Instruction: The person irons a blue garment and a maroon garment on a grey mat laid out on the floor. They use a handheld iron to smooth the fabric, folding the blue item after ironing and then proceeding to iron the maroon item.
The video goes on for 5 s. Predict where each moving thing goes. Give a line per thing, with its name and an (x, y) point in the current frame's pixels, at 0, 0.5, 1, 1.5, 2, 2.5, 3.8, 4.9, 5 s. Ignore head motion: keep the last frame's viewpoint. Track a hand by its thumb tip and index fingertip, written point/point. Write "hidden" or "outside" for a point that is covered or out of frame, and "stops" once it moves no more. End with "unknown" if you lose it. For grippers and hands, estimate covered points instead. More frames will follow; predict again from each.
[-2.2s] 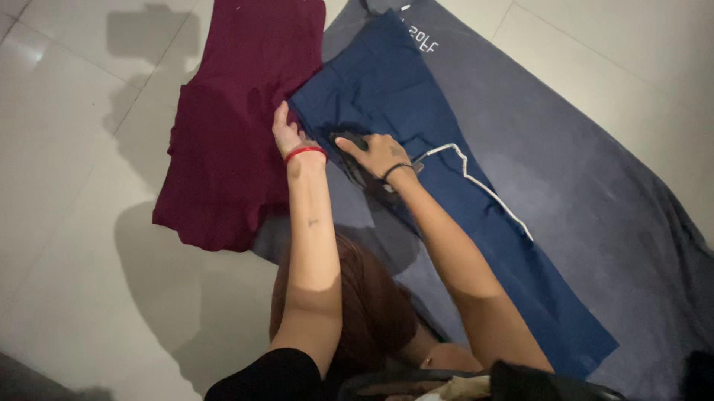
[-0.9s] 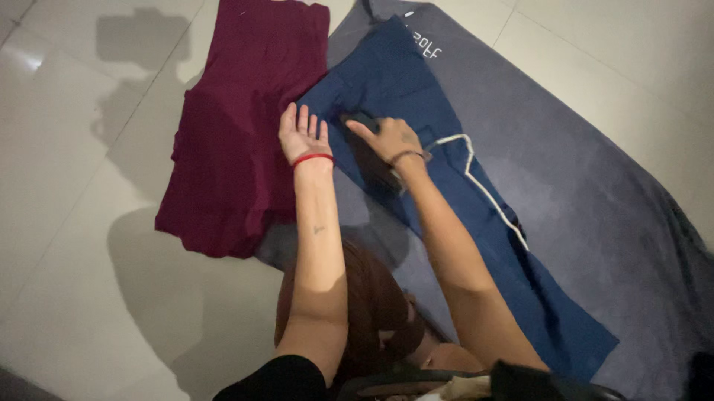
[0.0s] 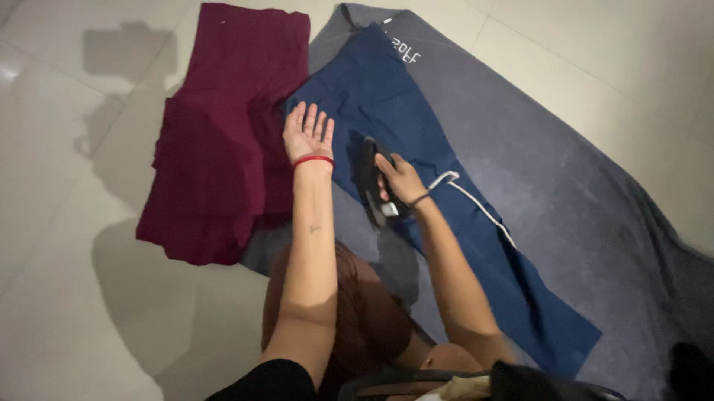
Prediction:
black corded iron: (377, 182) (375, 119) (379, 115) (389, 174) (423, 213) (448, 233) (514, 280) (513, 322) (510, 316)
left hand: (293, 110)/(301, 101) (312, 129)/(315, 139) (311, 125)/(315, 138) (317, 112)/(319, 105) (383, 128)/(387, 123) (417, 170)/(410, 149) (430, 242)/(431, 207) (587, 292)/(585, 279) (661, 317)/(652, 306)
right hand: (377, 156)/(377, 165) (390, 72)/(385, 89) (385, 70)/(389, 83) (408, 136)/(412, 141) (436, 183)/(431, 192) (464, 206)/(458, 215) (534, 260)/(524, 265) (530, 296)/(531, 292) (524, 283)/(532, 282)

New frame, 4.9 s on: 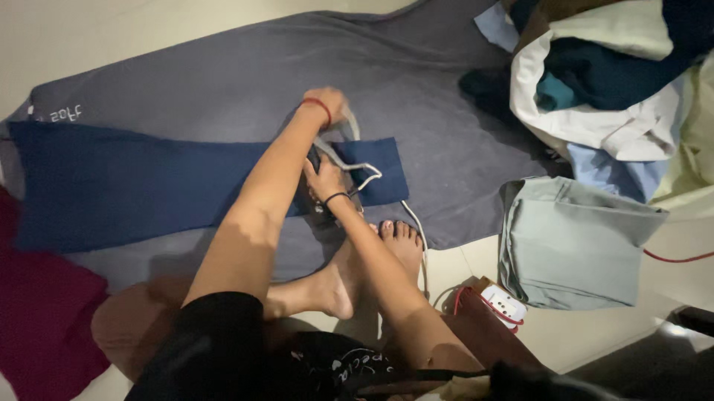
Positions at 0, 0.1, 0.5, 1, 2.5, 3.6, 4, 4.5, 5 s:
black corded iron: (324, 187) (328, 184) (347, 165) (365, 175) (329, 107) (248, 61) (390, 55) (400, 83) (344, 71)
left hand: (345, 115)/(339, 108) (372, 83)/(366, 81) (379, 79)/(395, 54) (296, 177)/(287, 154) (295, 182)/(285, 158) (289, 186)/(283, 167) (287, 183)/(283, 168) (286, 183)/(281, 167) (294, 184)/(283, 161)
right hand: (304, 162)/(316, 156) (302, 156)/(317, 148) (342, 132)/(355, 137) (363, 145)/(375, 153) (352, 77)/(350, 81) (313, 49)/(294, 63) (412, 47)/(414, 65) (438, 85)/(423, 105) (362, 66)/(361, 83)

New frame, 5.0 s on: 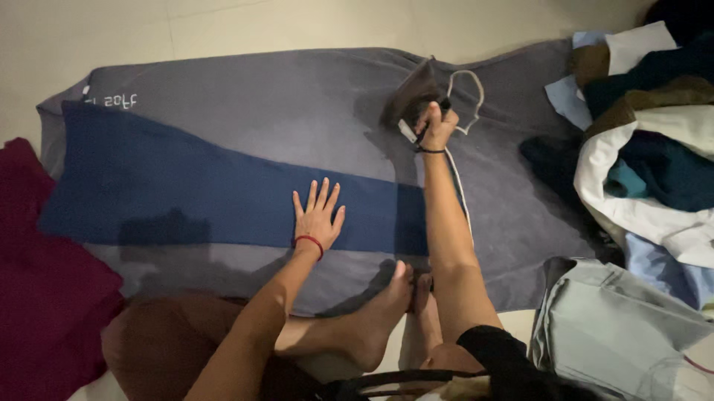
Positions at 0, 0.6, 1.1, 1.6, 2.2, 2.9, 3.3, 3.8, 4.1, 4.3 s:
blue trousers: (229, 195) (229, 195) (234, 192) (177, 169) (175, 166) (159, 176) (173, 169) (165, 175) (184, 168) (165, 168)
black corded iron: (417, 106) (403, 117) stops
left hand: (341, 209)/(334, 183) (354, 232)/(352, 197) (309, 226)/(313, 214) (219, 167)/(247, 170) (221, 176)/(199, 162) (251, 242)/(223, 185) (209, 198)/(199, 164) (267, 204)/(259, 186) (233, 184)/(247, 192) (228, 186)/(239, 195)
right hand: (435, 102)/(428, 117) (437, 169)/(440, 176) (431, 205)/(458, 206) (234, 187)/(250, 172) (315, 190)/(333, 189) (302, 167)/(314, 178) (299, 140)/(309, 144) (239, 116)/(255, 111) (134, 132)/(139, 124) (237, 160)/(246, 153)

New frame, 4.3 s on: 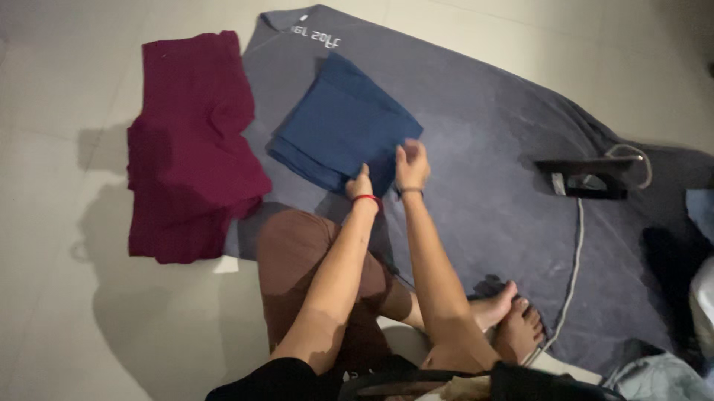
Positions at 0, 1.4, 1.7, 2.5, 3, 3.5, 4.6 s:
blue trousers: (346, 126) (476, 165) outside outside outside stops
maroon trousers: (193, 145) (193, 145) (193, 145) (193, 145) (193, 145) (199, 152) (425, 223)
left hand: (365, 163)/(364, 174) (347, 188)/(380, 168) (538, 226)/(554, 219) (590, 366)/(586, 349) (487, 217)/(487, 205) (251, 166)/(225, 148) (476, 284)/(480, 278)
right hand: (399, 147)/(407, 143) (477, 150)/(507, 133) outside outside (627, 322)/(641, 307) (447, 262)/(449, 243) (543, 241)/(541, 238)

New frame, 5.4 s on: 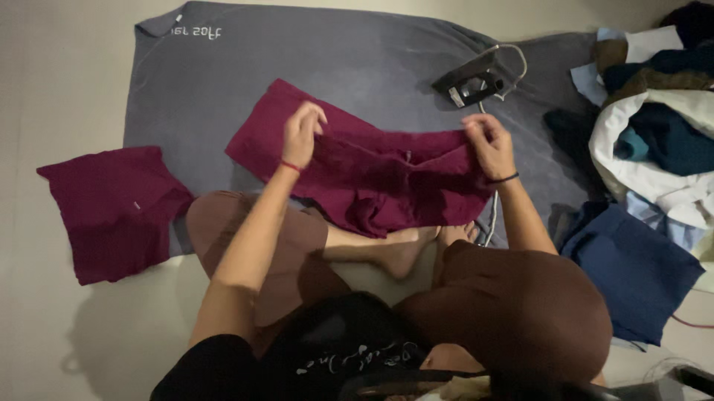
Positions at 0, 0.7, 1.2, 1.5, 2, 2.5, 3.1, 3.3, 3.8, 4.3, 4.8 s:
maroon trousers: (363, 167) (345, 176) (346, 175) (343, 180) (346, 187) outside (329, 92) (330, 89) (335, 99) (327, 104) (321, 109)
left hand: (316, 111)/(323, 122) (332, 191)/(324, 177) (332, 169)/(343, 159) (329, 179)/(331, 149) (300, 155)/(306, 144) outside (293, 145)/(285, 136) (286, 120)/(273, 114) (252, 134)/(248, 129) (250, 135)/(229, 126) (215, 129)/(206, 127)
right hand: (465, 132)/(463, 124) (415, 215)/(409, 191) (405, 199)/(412, 180) (409, 197)/(421, 174) (391, 174)/(384, 157) outside (410, 162)/(401, 161) (394, 138)/(388, 134) (423, 112)/(420, 103) (385, 162)/(387, 149) (405, 176)/(400, 173)

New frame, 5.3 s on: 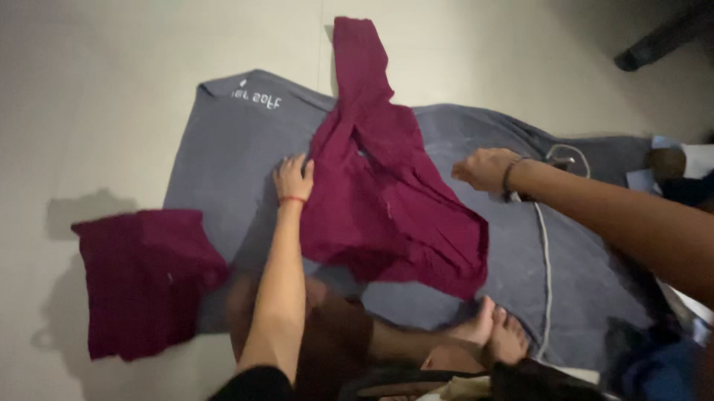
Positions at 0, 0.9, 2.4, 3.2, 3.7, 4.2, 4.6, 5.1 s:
maroon trousers: (385, 189) (385, 189) (385, 189) (385, 189) (362, 212) (392, 189) (386, 205) (393, 223)
left hand: (311, 163)/(302, 153) (306, 167)/(300, 156) (310, 160)/(291, 152) (299, 156)/(298, 157) (279, 138)/(307, 153) (325, 166)/(295, 133) (346, 173)/(351, 149) (347, 206)/(328, 206)
right hand: (462, 176)/(456, 174) (429, 113)/(422, 96) (337, 94)/(343, 81) (292, 125)/(286, 108) (358, 188)/(362, 175) (418, 116)/(429, 117) (359, 184)/(362, 147) (385, 204)/(388, 188)

